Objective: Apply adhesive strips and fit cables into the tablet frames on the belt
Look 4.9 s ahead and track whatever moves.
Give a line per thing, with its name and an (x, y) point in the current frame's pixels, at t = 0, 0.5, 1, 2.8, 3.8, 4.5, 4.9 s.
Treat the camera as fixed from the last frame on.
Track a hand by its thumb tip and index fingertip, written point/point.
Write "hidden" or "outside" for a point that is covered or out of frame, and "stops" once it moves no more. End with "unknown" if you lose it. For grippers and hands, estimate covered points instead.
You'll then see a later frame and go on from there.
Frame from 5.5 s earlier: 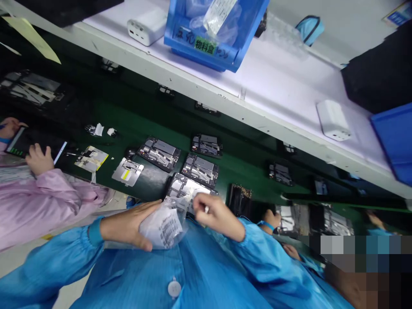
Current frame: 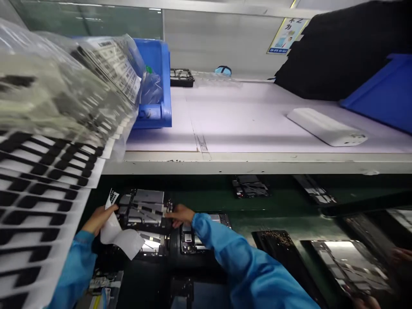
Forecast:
black tablet frame: (144, 209) (147, 232) stops
right hand: (163, 212)/(163, 212) (181, 219)/(186, 220) outside/(204, 302) outside outside outside outside

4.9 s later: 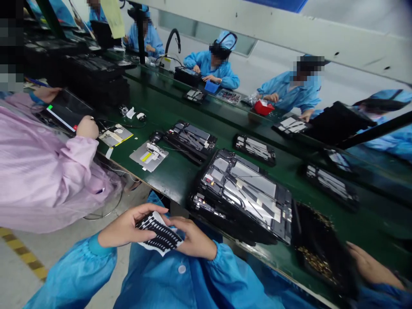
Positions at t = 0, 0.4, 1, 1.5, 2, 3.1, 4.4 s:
white sheet of black adhesive strips: (158, 233) (161, 235) (154, 214) (158, 205) (160, 195) (175, 167) (175, 167)
left hand: (155, 234)/(167, 211) (157, 226)/(154, 196) (159, 203)/(162, 194) (156, 231)/(158, 207) (168, 204)/(163, 201) (175, 172)/(166, 160) (223, 192)/(228, 193)
right hand: (165, 245)/(159, 230) (158, 217)/(156, 222) (163, 193)/(169, 200) (164, 212)/(166, 210) (187, 226)/(181, 221) (261, 218)/(254, 214) (239, 203)/(239, 195)

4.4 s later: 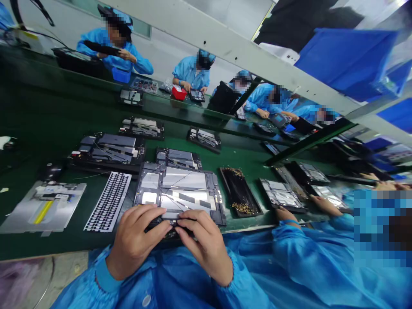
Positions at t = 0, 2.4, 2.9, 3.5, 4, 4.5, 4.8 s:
black tablet frame: (142, 128) (182, 122) (114, 144) (113, 139) stops
right hand: (181, 230)/(177, 224) (193, 119)/(195, 121) (137, 141)/(142, 141) (99, 279)/(96, 281) (109, 237)/(109, 235) (138, 299)/(138, 307) (220, 251)/(216, 253)

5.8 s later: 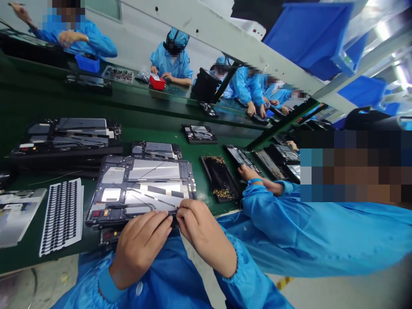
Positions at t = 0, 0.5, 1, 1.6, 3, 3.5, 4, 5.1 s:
black tablet frame: (143, 191) (143, 191) (143, 191) (143, 191) (160, 147) (152, 152) stops
black tablet frame: (198, 133) (198, 133) (198, 133) (198, 133) (198, 133) (172, 129) (162, 128) (71, 133)
left hand: (165, 229)/(172, 220) (166, 225)/(173, 217) (169, 219)/(175, 216) (167, 218)/(175, 217) (150, 139)/(146, 138) (128, 139)/(125, 134) (123, 104)/(119, 109) (43, 262)/(58, 258)
right hand: (179, 217)/(174, 216) (181, 219)/(175, 216) (184, 217)/(180, 214) (186, 222)/(176, 214) (179, 154)/(179, 147) (188, 131)/(190, 132) (177, 124)/(179, 126) unknown

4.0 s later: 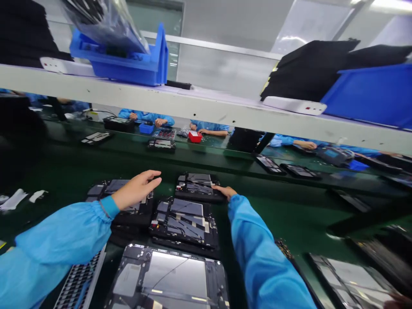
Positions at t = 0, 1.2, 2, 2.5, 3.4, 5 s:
black tablet frame: (171, 282) (171, 282) (171, 282) (171, 282) (171, 282) (193, 291)
black tablet frame: (198, 186) (118, 196) stops
left hand: (161, 181)/(159, 176) outside outside outside outside outside/(137, 256)

